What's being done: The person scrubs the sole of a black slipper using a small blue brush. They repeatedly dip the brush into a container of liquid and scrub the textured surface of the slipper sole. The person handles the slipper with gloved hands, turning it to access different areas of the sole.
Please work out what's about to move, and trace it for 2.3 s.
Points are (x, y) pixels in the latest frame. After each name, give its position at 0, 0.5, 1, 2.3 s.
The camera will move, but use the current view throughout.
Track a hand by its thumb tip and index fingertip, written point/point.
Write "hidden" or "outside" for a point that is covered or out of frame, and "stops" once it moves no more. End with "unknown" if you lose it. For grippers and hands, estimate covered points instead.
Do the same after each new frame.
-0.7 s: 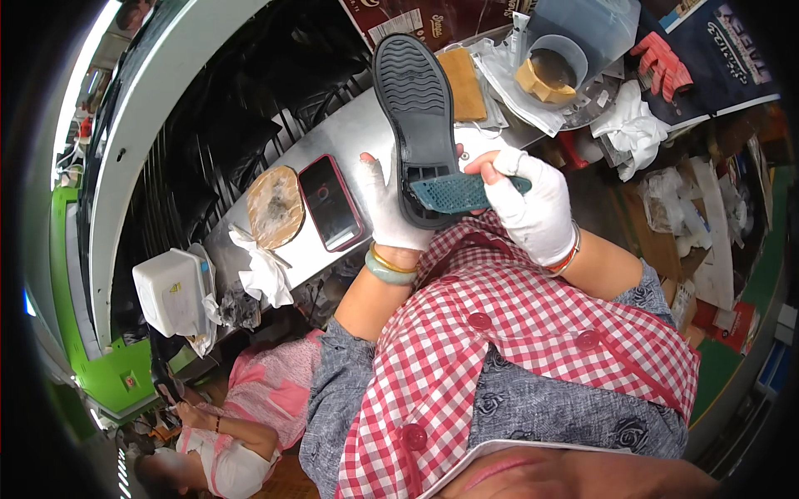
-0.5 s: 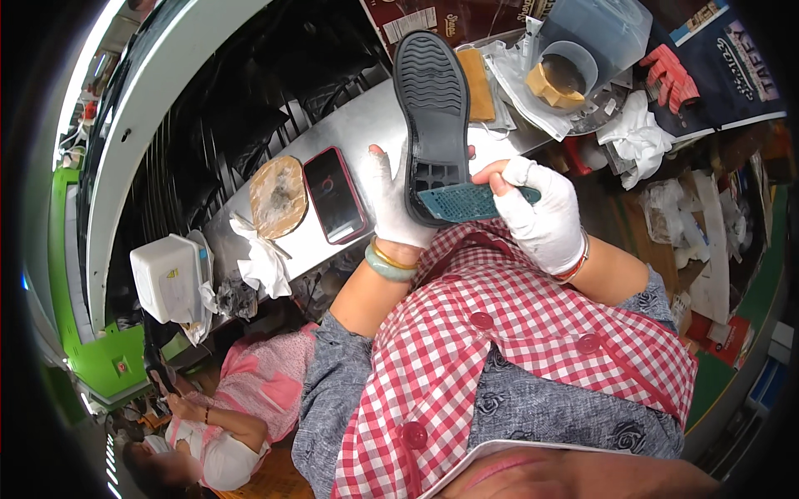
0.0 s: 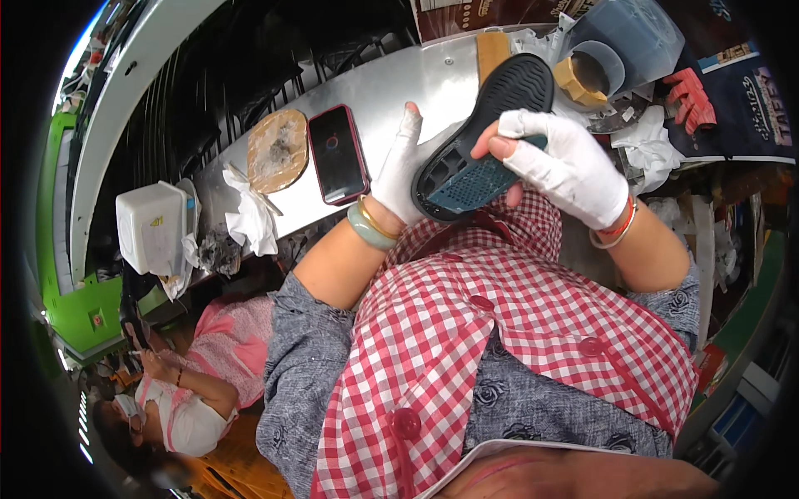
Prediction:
black slipper sole: (484, 131) (478, 200) (472, 198) (453, 87)
small blue brush: (487, 176) (450, 176) (526, 185) (545, 110)
left hand: (400, 99)/(486, 123) (414, 99)/(482, 129) (407, 113)/(473, 154) (399, 117)/(456, 107)
right hand: (492, 144)/(481, 158) (436, 150)/(437, 164) (541, 160)/(530, 171) (586, 89)/(557, 92)

